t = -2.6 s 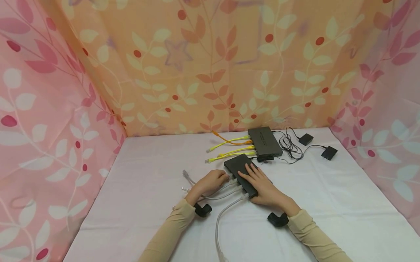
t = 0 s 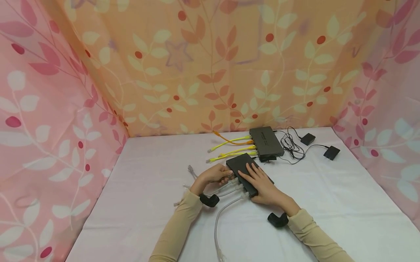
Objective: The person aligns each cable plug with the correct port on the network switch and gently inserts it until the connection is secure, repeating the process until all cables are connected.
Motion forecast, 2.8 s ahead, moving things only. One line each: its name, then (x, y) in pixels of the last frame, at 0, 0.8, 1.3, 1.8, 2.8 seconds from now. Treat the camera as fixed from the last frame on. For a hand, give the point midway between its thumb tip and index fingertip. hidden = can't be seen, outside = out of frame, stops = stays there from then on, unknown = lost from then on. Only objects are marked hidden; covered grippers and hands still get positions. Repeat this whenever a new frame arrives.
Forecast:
grey ethernet cable: (197, 178) (198, 179) (200, 176) (199, 173) (201, 169)
right hand: (244, 186) (245, 187) (244, 189) (240, 190) (236, 190)

